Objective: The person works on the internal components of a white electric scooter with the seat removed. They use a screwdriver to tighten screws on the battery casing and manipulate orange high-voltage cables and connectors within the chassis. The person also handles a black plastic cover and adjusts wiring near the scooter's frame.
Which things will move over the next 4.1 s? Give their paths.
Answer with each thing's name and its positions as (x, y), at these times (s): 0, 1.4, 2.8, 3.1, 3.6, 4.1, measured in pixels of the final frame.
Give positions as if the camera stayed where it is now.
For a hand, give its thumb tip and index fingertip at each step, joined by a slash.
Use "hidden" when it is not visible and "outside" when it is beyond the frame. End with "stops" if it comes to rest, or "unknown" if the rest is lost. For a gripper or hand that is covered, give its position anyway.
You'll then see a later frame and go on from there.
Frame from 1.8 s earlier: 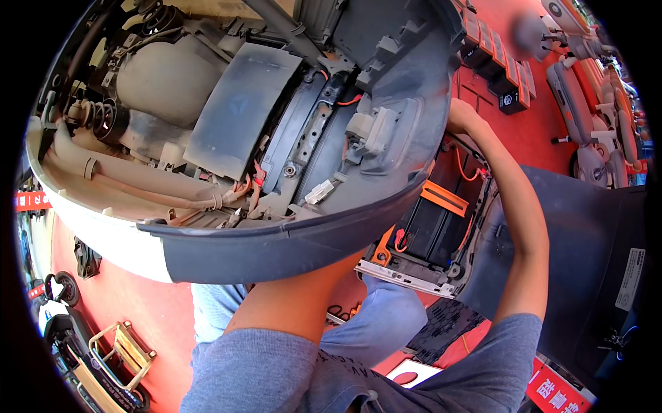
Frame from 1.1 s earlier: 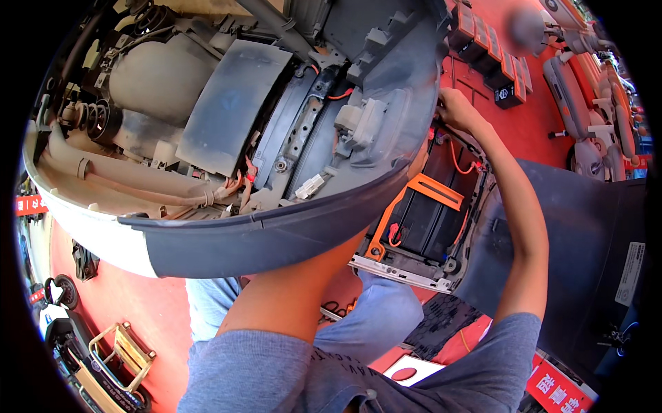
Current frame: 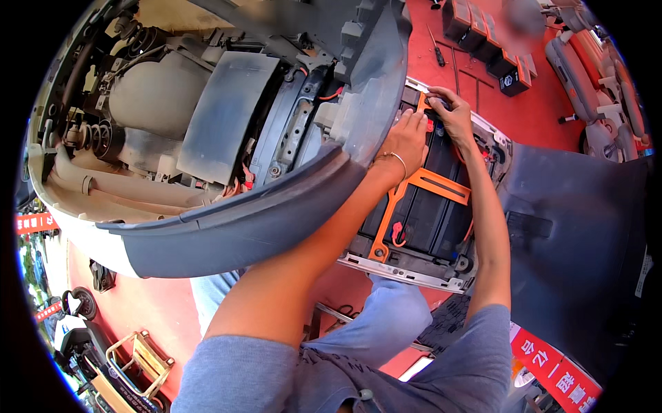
left hand: (423, 144)/(424, 116) (414, 89)/(412, 83) (421, 93)/(418, 90) (422, 92)/(420, 88) (420, 95)/(418, 91) (414, 91)/(410, 85)
right hand: (431, 99)/(429, 88) (411, 123)/(416, 115) (407, 122)/(408, 117) stops

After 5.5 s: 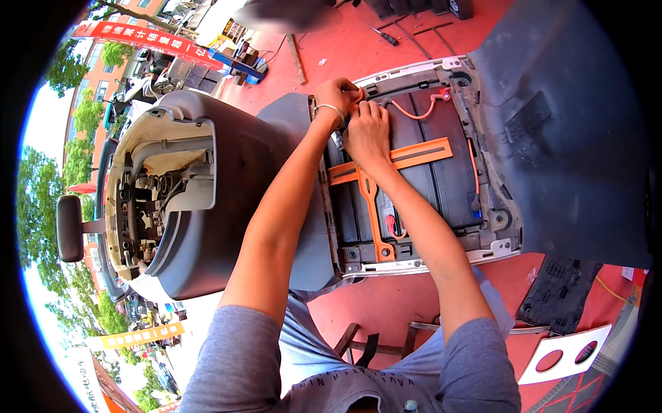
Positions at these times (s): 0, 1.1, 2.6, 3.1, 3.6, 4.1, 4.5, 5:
small orange metal bracket: hidden hidden (459, 311) (472, 306) (477, 375) (514, 300) (510, 274) (514, 269)
left hand: (354, 92)/(352, 90) (355, 93)/(354, 88) (347, 261)/(343, 252) (411, 338)/(415, 323) (473, 385)/(487, 369) (511, 312)/(514, 287) (509, 285)/(511, 263) (513, 280)/(511, 259)
right hand: (355, 125)/(356, 112) (355, 123)/(357, 110) (462, 322)/(467, 318) (466, 310)/(462, 309) (497, 362)/(471, 367) (512, 305)/(512, 304) (553, 284)/(558, 281) (571, 281)/(577, 277)

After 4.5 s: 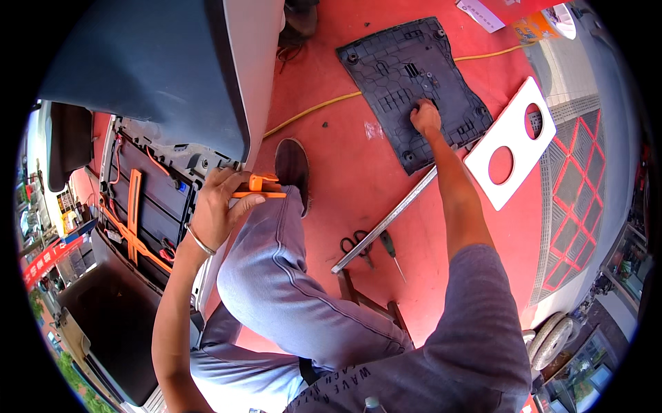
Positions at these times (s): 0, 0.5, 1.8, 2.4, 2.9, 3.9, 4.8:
small orange metal bracket: (259, 187) (263, 173) (188, 243) outside outside (124, 404) (135, 288)
small dark bolts: hidden (431, 83) (413, 170) (212, 348) hidden hidden hidden
left hand: (265, 197)/(252, 177) (267, 188)/(252, 174) (168, 247)/(204, 245) outside/(168, 403) outside (136, 412)/(128, 403) (133, 278)/(133, 274)
right hand: (414, 111)/(418, 103) (431, 90)/(435, 80) (423, 167)/(403, 153) (202, 352)/(194, 339) (93, 389)/(96, 386) (119, 378)/(112, 376) (125, 385)/(115, 380)

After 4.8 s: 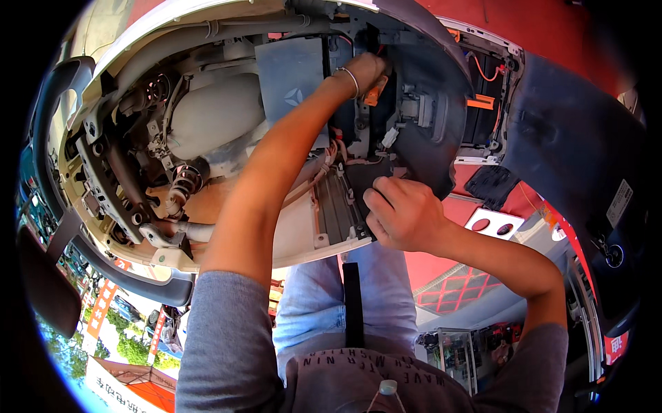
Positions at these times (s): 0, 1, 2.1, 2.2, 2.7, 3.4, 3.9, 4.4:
small orange metal bracket: (375, 90) (385, 78) (383, 84) (384, 85) (385, 91) (387, 99) (384, 94) (388, 93)
left hand: (379, 80)/(381, 77) (384, 87)/(386, 76) (388, 96)/(380, 75) (386, 101)/(379, 85) (381, 102)/(383, 83) (384, 101)/(389, 86) (365, 100)/(370, 73) (385, 94)/(389, 84)
right hand: (380, 209)/(373, 196) (378, 209)/(385, 201) stops

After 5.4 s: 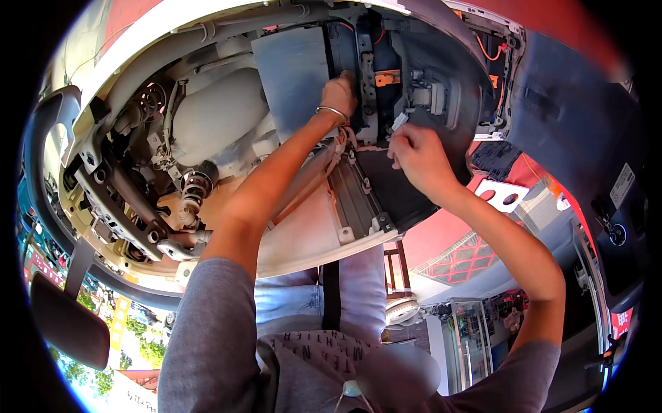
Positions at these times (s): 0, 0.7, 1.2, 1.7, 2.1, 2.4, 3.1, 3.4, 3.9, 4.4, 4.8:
left hand: (351, 90)/(352, 79) (364, 91)/(366, 86) (365, 92)/(366, 89) (371, 93)/(371, 90) (372, 93)/(372, 91) (373, 92)/(371, 92) (375, 96)/(371, 90) (375, 97)/(368, 91) (368, 94)/(365, 78) (392, 80)/(395, 74) (388, 84)/(386, 78)
right hand: (393, 140)/(393, 149) (394, 78)/(390, 83) (397, 74)/(390, 94) (398, 73)/(394, 84) (395, 73)/(392, 84) (395, 74)/(390, 83) (388, 71)/(387, 81) (390, 68)/(388, 78) (405, 80)/(387, 96) (398, 77)/(389, 80) (397, 80)/(393, 81)

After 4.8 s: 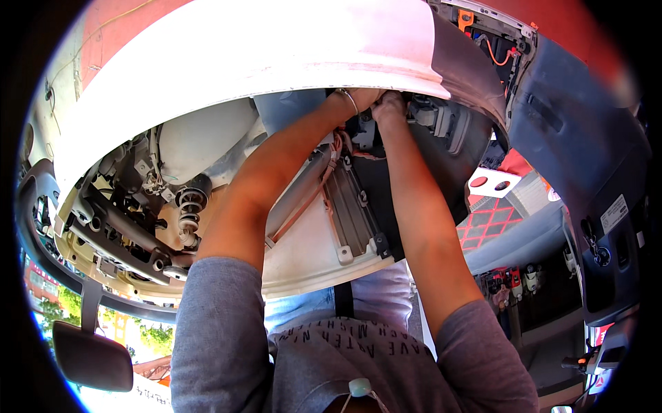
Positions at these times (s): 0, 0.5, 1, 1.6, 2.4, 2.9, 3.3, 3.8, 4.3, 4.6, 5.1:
small orange metal bracket: hidden hidden (374, 90) (380, 82) (384, 82) (378, 81) (384, 82) (333, 194) (266, 352) hidden hidden
small dark bolts: hidden hidden hidden hidden hidden hidden hidden hidden (279, 339) (209, 346) (127, 323)
left hand: (384, 87)/(382, 79) (370, 95)/(369, 84) (363, 96)/(367, 67) (362, 85)/(376, 74) (370, 85)/(378, 77) (365, 89)/(377, 77) (372, 86)/(375, 74) (349, 143)/(348, 122) (282, 344)/(274, 343) (212, 349)/(207, 344) (125, 324)/(125, 320)
right hand: (393, 79)/(388, 78) (377, 84)/(374, 83) (377, 89)/(374, 88) (385, 72)/(375, 85) (378, 85)/(375, 86) (370, 81)/(361, 84) (375, 84)/(374, 85) (354, 98)/(343, 98) (279, 338)/(268, 324) (192, 358)/(189, 349) unknown

